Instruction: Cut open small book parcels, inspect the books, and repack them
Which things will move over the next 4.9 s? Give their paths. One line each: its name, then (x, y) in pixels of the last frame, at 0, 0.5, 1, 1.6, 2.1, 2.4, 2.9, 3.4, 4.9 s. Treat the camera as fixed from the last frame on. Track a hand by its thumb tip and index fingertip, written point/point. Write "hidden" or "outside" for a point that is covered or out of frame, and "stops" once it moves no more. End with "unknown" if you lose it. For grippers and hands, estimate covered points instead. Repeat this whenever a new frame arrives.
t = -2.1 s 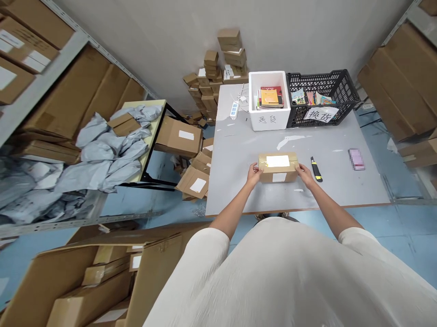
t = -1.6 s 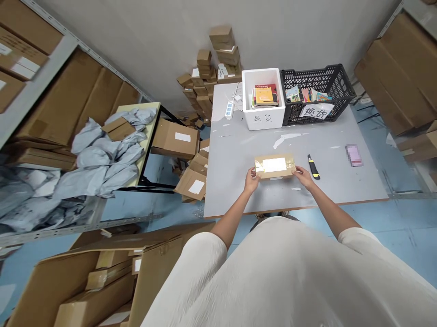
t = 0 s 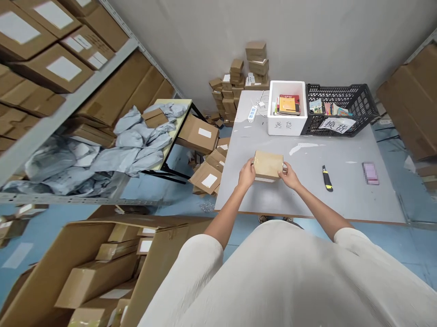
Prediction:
small taped cardboard parcel: (268, 166) (291, 165) (298, 166) (281, 160) (271, 164) (278, 167) (291, 167) stops
black and yellow utility knife: (327, 179) (327, 179) (327, 179) (327, 179) (327, 179) (327, 179) (327, 179) (325, 175) (289, 165)
left hand: (255, 165)/(256, 158) (276, 165)/(277, 158) (288, 168)/(295, 165) (281, 166)/(285, 160) (252, 168)/(257, 162) (261, 173)/(264, 167) (272, 174)/(276, 168) (273, 174)/(276, 168) (277, 176)/(282, 172)
right hand: (278, 172)/(282, 161) (302, 170)/(305, 161) (307, 171)/(310, 165) (293, 169)/(290, 164) (284, 173)/(288, 166) (293, 175)/(296, 169) (312, 174)/(311, 171) (324, 181)/(326, 177) (291, 167)/(288, 165)

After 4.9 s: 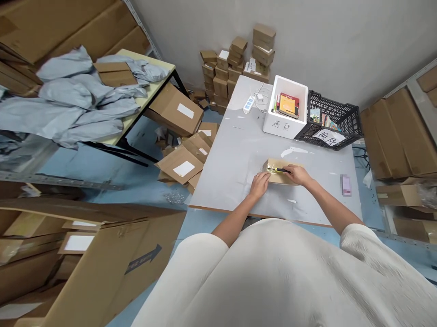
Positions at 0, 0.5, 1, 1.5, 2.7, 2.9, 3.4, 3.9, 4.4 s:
black and yellow utility knife: (281, 170) (281, 170) (281, 168) (282, 168) (311, 173) (315, 174) (314, 175) (309, 176) (310, 184)
left hand: (267, 179)/(272, 175) (267, 179)/(272, 176) (267, 178)/(271, 175) (269, 177)/(271, 177) (270, 176)/(272, 171) (269, 176)/(271, 172) (286, 182)/(290, 173) (283, 182)/(288, 173) (281, 182)/(285, 171)
right hand: (283, 172)/(280, 170) (285, 173)/(281, 170) (284, 171)/(282, 170) (284, 169)/(282, 169) (312, 174)/(308, 174) (316, 175)/(312, 174) (315, 177)/(310, 174) (310, 178)/(307, 180) (305, 183)/(305, 186)

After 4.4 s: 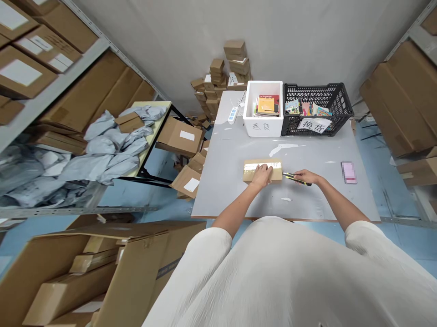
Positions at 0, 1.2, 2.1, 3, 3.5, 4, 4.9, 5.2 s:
small taped cardboard parcel: (263, 171) (263, 170) (262, 171) (267, 169) (265, 169) (255, 170) stops
black and yellow utility knife: (296, 179) (293, 173) (273, 162) (277, 171) (276, 158) (279, 163) (286, 171) (284, 171)
left hand: (269, 181)/(272, 170) (271, 168)/(274, 159) (266, 181)/(265, 169) (260, 171)/(260, 168) (273, 186)/(269, 168) (258, 180)/(263, 166) (267, 182)/(268, 174) (267, 182)/(268, 173)
right hand: (291, 179)/(294, 181) (293, 176)/(289, 169) (275, 166)/(273, 162) (277, 174)/(278, 172) (275, 161)/(276, 159) unknown

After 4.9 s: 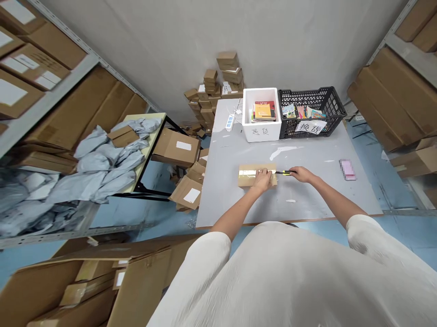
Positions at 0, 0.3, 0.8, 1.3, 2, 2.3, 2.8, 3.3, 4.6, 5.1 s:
small taped cardboard parcel: (257, 175) (257, 176) (257, 175) (258, 174) (257, 176) (258, 175) (262, 178) (269, 175) (270, 170) (270, 170)
black and yellow utility knife: (289, 173) (286, 173) (294, 178) (288, 177) (294, 170) (288, 173) (284, 173) (292, 178) (274, 167) (266, 167)
left hand: (271, 185)/(271, 176) (271, 185)/(271, 176) (270, 177)/(271, 167) (267, 173)/(270, 163) (268, 173)/(270, 164) (263, 178)/(260, 168) (254, 183)/(248, 172) (260, 181)/(252, 166) (256, 174)/(255, 166) (257, 174)/(256, 167)
right hand: (290, 173)/(288, 174) (287, 173)/(285, 174) (291, 179)/(292, 181) (290, 179)/(284, 174) (293, 175)/(291, 168) (288, 177)/(287, 172) (280, 176)/(282, 173) (289, 175)/(290, 174) (277, 168)/(274, 167) (267, 167)/(267, 168)

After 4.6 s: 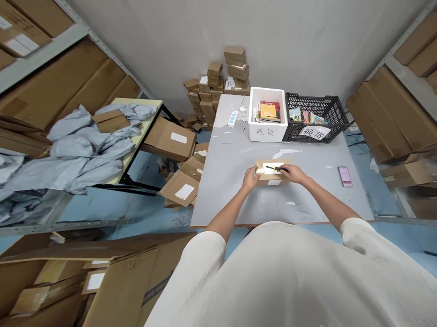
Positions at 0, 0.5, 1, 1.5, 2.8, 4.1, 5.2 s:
black and yellow utility knife: (279, 169) (270, 168) (269, 168) (270, 168) (287, 167) (301, 168) (300, 177)
left hand: (259, 174)/(258, 166) (259, 174)/(259, 167) (259, 174)/(259, 167) (260, 174)/(259, 167) (257, 175)/(264, 166) (278, 183)/(280, 172) (276, 186)/(279, 175)
right hand: (282, 170)/(278, 169) (272, 169)/(270, 169) (271, 168)/(271, 169) (271, 169)/(270, 169) (291, 168)/(288, 169) (304, 169)/(300, 169) (299, 180)/(302, 183)

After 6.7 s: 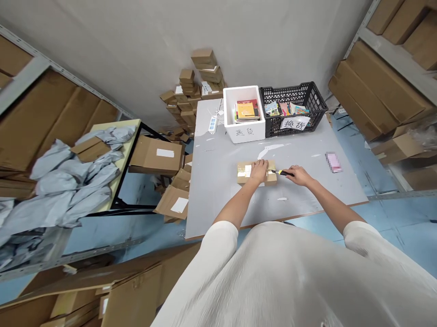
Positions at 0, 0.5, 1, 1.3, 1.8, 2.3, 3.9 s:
black and yellow utility knife: (284, 173) (284, 172) (285, 172) (284, 173) (285, 170) (282, 163) (271, 164)
left hand: (265, 171)/(269, 162) (264, 171)/(267, 162) (264, 172)/(267, 162) (263, 173)/(267, 162) (263, 173)/(266, 163) (264, 178)/(261, 168) (264, 191)/(260, 166)
right hand: (286, 176)/(282, 171) (285, 175)/(282, 170) (287, 175)/(283, 170) (286, 175)/(282, 170) (287, 173)/(283, 167) (284, 166)/(282, 161) (268, 166)/(269, 164)

